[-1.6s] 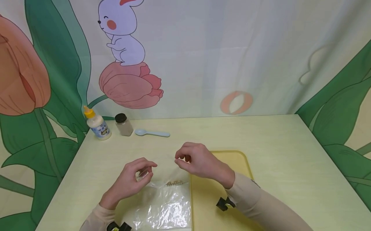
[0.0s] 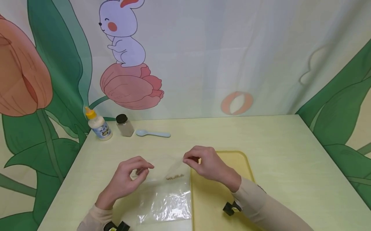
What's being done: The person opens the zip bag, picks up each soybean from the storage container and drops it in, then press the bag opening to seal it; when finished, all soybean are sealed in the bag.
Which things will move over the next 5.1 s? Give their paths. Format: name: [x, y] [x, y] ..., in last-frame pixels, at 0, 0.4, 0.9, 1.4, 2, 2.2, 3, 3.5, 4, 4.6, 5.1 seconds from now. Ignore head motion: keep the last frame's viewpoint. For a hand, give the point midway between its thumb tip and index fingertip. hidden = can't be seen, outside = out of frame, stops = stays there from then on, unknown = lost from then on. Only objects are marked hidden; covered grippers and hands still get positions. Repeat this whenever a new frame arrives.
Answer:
clear plastic zip bag: [164, 189] [163, 184] [164, 178] [164, 179] [163, 180] [164, 179] [163, 180] [162, 179] [161, 176] [159, 185] [157, 190]
left hand: [154, 165] [147, 167] [147, 156] [168, 152] [178, 153] [178, 154] [178, 154] [168, 154] [153, 152] [138, 159] [127, 168]
right hand: [184, 158] [185, 157] [185, 154] [185, 153] [184, 153] [184, 153] [183, 154] [186, 152] [190, 151] [193, 153] [193, 162]

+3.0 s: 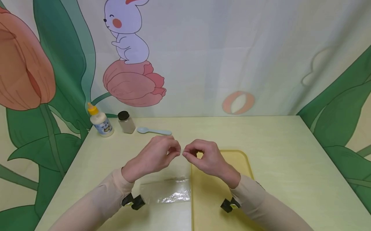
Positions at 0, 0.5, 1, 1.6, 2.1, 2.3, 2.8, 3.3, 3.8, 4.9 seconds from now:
clear plastic zip bag: [164, 177] [164, 176] [163, 173] [161, 182] [159, 186] [157, 189] [154, 195] [158, 193] [159, 191] [162, 189]
left hand: [180, 152] [170, 151] [155, 149] [140, 156] [129, 163] [127, 167] [119, 180] [129, 168] [137, 157] [147, 152]
right hand: [184, 151] [187, 150] [192, 149] [194, 151] [195, 159] [195, 162] [195, 173] [191, 163] [188, 151] [185, 149]

